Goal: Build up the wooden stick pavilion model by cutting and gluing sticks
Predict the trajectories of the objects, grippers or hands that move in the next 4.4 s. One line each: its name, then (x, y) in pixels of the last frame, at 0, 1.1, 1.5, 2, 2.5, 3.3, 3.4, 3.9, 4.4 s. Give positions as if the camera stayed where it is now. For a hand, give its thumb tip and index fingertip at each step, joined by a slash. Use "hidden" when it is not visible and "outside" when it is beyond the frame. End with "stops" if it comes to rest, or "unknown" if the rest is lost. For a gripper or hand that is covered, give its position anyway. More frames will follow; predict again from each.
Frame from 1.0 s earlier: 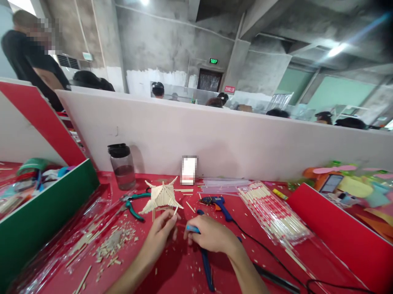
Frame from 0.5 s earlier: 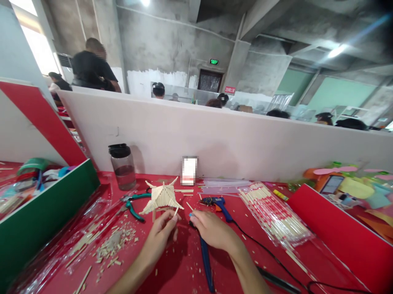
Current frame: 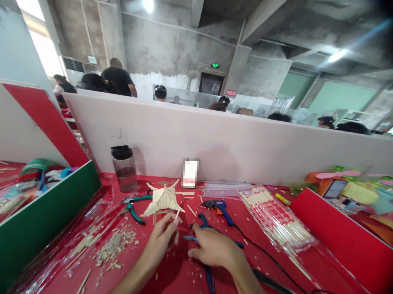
light blue marker pen: (194, 239) (202, 212) (197, 216) (195, 216) (195, 217) (195, 217) (195, 217) (196, 217) (216, 201)
right hand: (192, 253)/(192, 232) (189, 210)/(188, 208) (187, 214)/(186, 212) (185, 215)/(184, 212) (185, 216)/(183, 214) (185, 215)/(184, 215) (186, 215)/(185, 214) (186, 214)/(185, 213) (204, 201)/(202, 202)

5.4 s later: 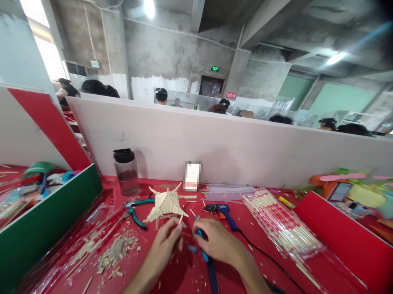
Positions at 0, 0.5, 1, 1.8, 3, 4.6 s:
light blue marker pen: (202, 243) (197, 233) (200, 249) hidden hidden (170, 249)
thin wooden stick: (181, 220) (181, 220) (181, 220) (181, 221) (180, 220) (171, 254)
left hand: (185, 223)/(184, 231) (186, 223)/(185, 230) (186, 222)/(185, 230) (186, 223)/(186, 230) (186, 223)/(186, 231) (177, 266)/(178, 262)
right hand: (199, 235)/(194, 238) (203, 243)/(202, 242) (206, 250)/(199, 245) (192, 249)/(187, 249) (187, 228)/(180, 230) (181, 252)/(180, 234)

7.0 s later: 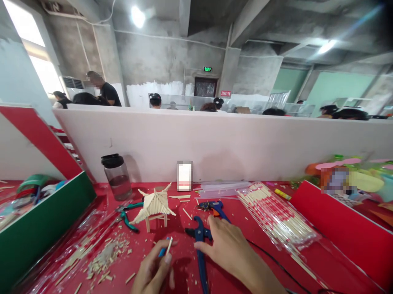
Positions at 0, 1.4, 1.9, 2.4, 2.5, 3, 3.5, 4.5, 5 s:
dark blue pipe cutter: (200, 238) (192, 243) (190, 242) (190, 243) (190, 243) (190, 243) (189, 242) (193, 248) (194, 256)
left hand: (172, 254)/(174, 243) (173, 245)/(175, 229) (171, 245)/(175, 232) (171, 245)/(174, 237) stops
right hand: (199, 243)/(206, 223) (202, 247)/(193, 243) (199, 245)/(190, 245) (198, 247)/(189, 243) (198, 247)/(189, 244) (198, 245)/(187, 241) (198, 246)/(187, 241) (198, 249)/(207, 249) (199, 259)/(206, 261)

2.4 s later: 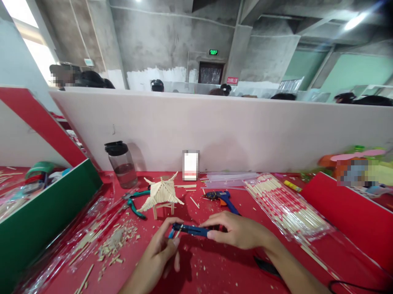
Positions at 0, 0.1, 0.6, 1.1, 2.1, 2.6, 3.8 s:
thin wooden stick: (177, 234) (177, 235) (177, 234) (177, 234) hidden hidden (183, 262)
dark blue pipe cutter: (198, 231) (198, 231) (199, 231) (198, 230) (201, 236) (202, 243) (202, 245)
right hand: (208, 236)/(197, 231) (208, 236)/(197, 232) (208, 234)/(196, 229) (207, 234)/(196, 229) (207, 237)/(215, 237) (208, 246)/(214, 248) (205, 249)/(213, 246)

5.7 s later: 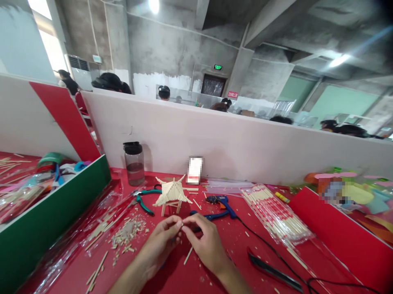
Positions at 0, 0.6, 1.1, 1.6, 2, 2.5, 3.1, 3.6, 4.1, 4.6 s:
right hand: (186, 227)/(183, 227) (186, 226)/(186, 229) (186, 224)/(185, 227) (181, 223)/(179, 225) (182, 223)/(182, 222) (182, 220)/(182, 218) (183, 229)/(183, 223) (182, 225)/(183, 218) stops

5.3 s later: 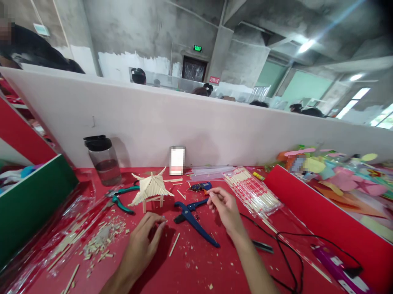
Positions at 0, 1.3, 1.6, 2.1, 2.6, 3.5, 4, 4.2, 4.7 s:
blue hot glue gun: (203, 188) (205, 188) (209, 182) (205, 183) (198, 197) (192, 207) stops
left hand: (164, 224)/(166, 225) (164, 224)/(164, 226) (164, 223)/(165, 226) (160, 219)/(161, 221) (150, 211)/(148, 212) (155, 215)/(156, 218) stops
right hand: (210, 192)/(207, 194) (210, 193)/(214, 194) (215, 187)/(214, 189) (203, 198)/(203, 194) (195, 204)/(195, 212) (189, 210)/(195, 212) (188, 211)/(195, 213) (189, 211)/(196, 213) (189, 211)/(193, 211)

